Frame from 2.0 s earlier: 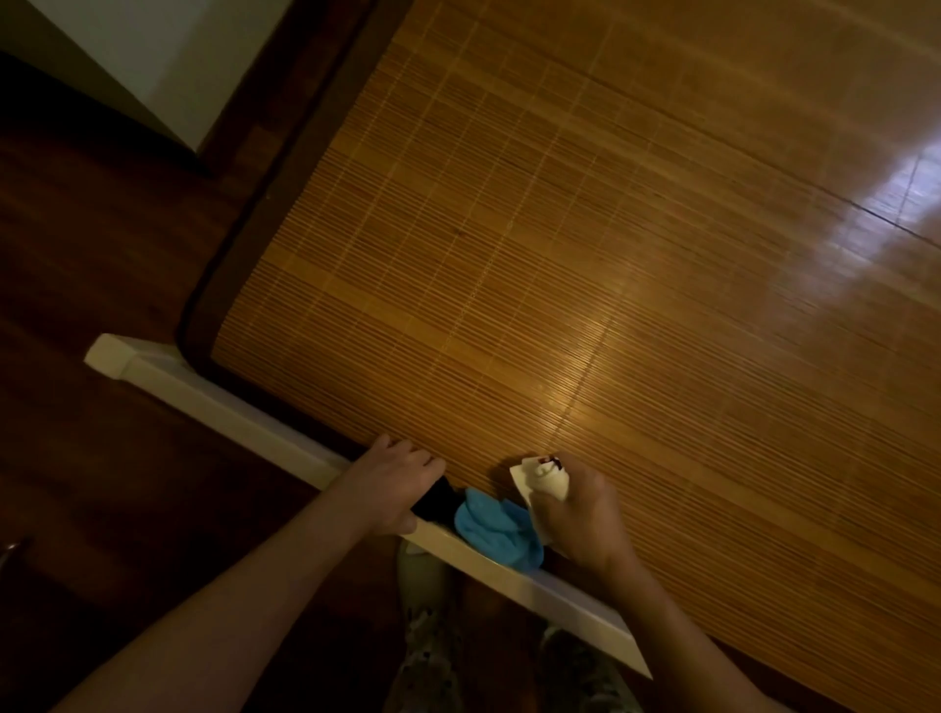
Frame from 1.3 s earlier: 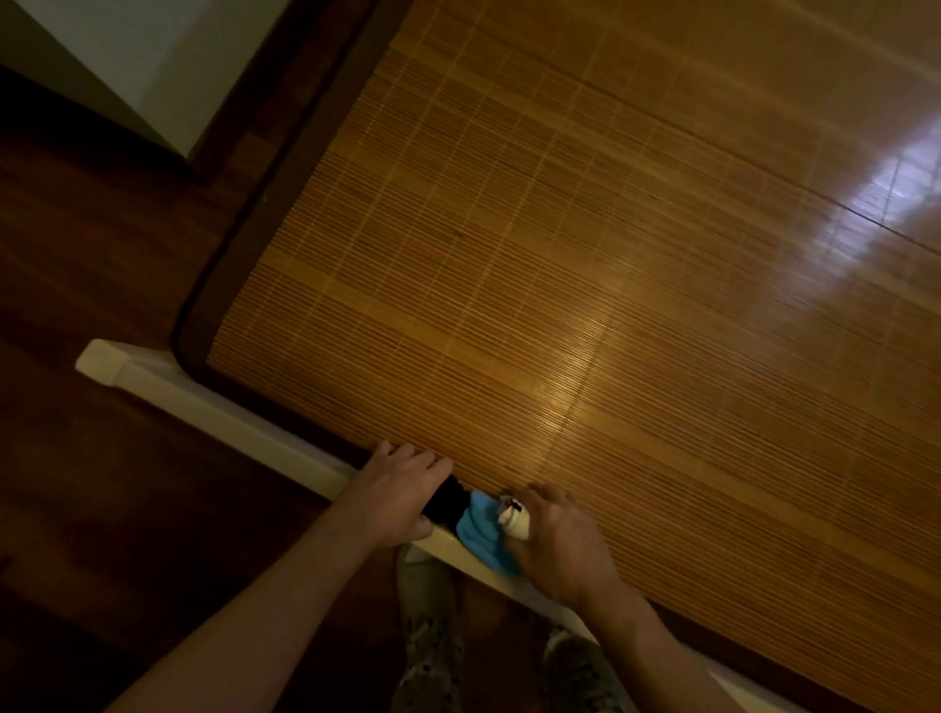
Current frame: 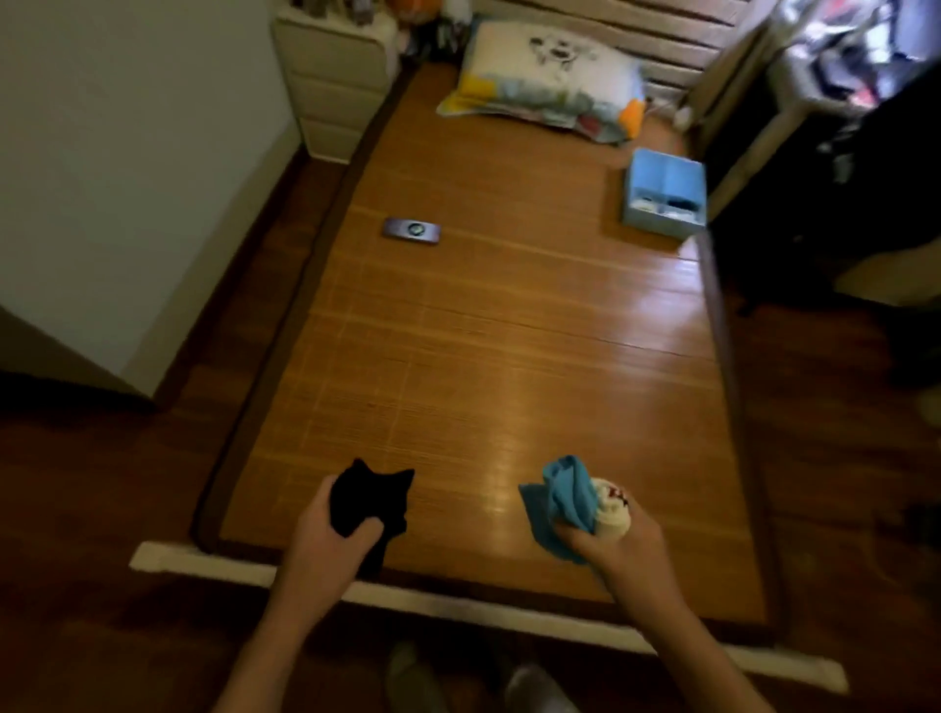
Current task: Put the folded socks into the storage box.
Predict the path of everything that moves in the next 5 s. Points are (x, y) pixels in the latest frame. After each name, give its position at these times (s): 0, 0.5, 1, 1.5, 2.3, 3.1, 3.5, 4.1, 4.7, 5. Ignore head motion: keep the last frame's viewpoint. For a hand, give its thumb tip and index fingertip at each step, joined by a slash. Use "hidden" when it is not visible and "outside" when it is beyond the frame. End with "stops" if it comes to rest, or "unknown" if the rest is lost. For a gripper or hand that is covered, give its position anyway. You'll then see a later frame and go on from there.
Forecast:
black folded socks: (369, 504) (718, 586) outside outside outside (913, 139) (762, 132) (679, 155) (664, 165) (661, 167)
blue folded socks: (560, 506) outside outside outside outside outside (780, 88) (652, 159) (647, 166) (641, 168)
white folded socks with dark and red marks: (610, 510) outside outside outside outside outside (782, 95) (657, 167) (650, 177) (645, 182)
left hand: (377, 516)/(371, 481) (707, 596)/(741, 552) outside outside outside (909, 148)/(913, 124) (770, 126)/(743, 132) (681, 162)/(679, 146) (667, 170)/(665, 156) (663, 172)/(659, 157)
right hand: (555, 536)/(575, 497) outside outside outside outside outside (771, 106)/(772, 99) (654, 175)/(654, 166) (654, 185)/(651, 171) (646, 187)/(645, 177)

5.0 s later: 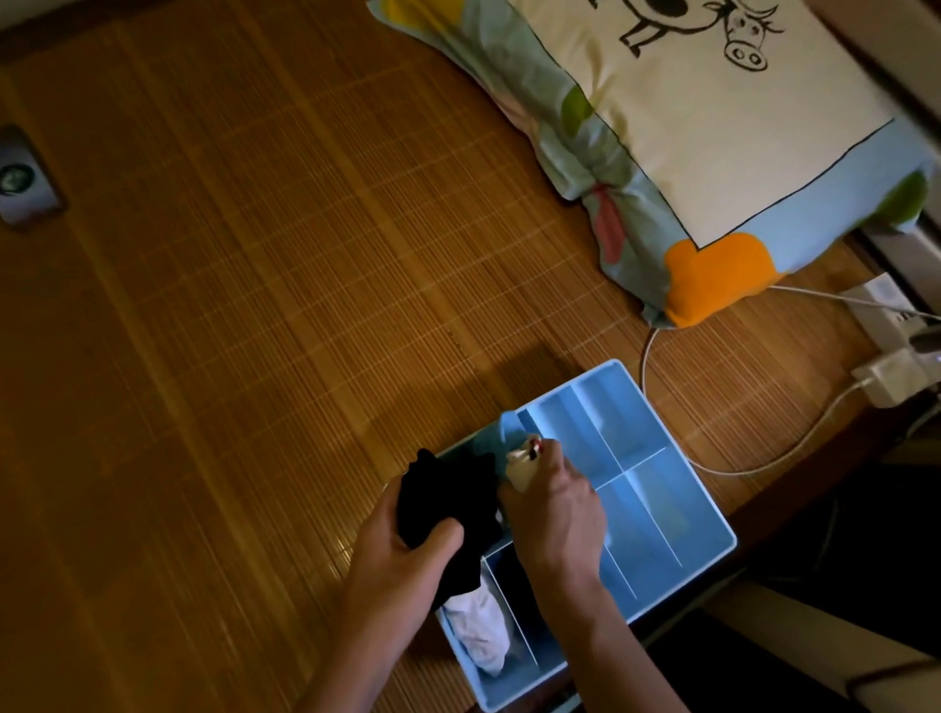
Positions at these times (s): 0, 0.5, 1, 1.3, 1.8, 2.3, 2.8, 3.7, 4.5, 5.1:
black folded socks: (450, 510) (469, 473) (469, 460) (465, 482) (489, 549) (497, 561) (498, 558) (534, 496) (580, 419) (563, 415)
blue folded socks: (513, 432) (513, 433) (525, 433) (536, 465) (536, 465) (536, 465) (536, 465) (536, 465) hidden hidden
white folded socks with dark and red marks: (523, 463) (528, 463) (517, 488) (605, 521) (572, 550) (570, 545) (564, 542) hidden (552, 539) (552, 539)
left hand: (460, 524)/(463, 481) (476, 486)/(481, 458) (473, 469)/(479, 438) (469, 492)/(476, 459) (495, 558)/(505, 528) (502, 566)/(514, 537) (504, 567)/(511, 538) (551, 530)/(536, 498) (575, 415)/(587, 424) (553, 420)/(557, 397)
right hand: (506, 479)/(537, 451) (514, 478)/(543, 449) (514, 497)/(512, 458) (589, 516)/(594, 499) (555, 566)/(584, 542) (564, 580)/(582, 539) (578, 583)/(584, 551) (570, 541)/(589, 471) (590, 463)/(581, 421) (574, 449)/(587, 412)

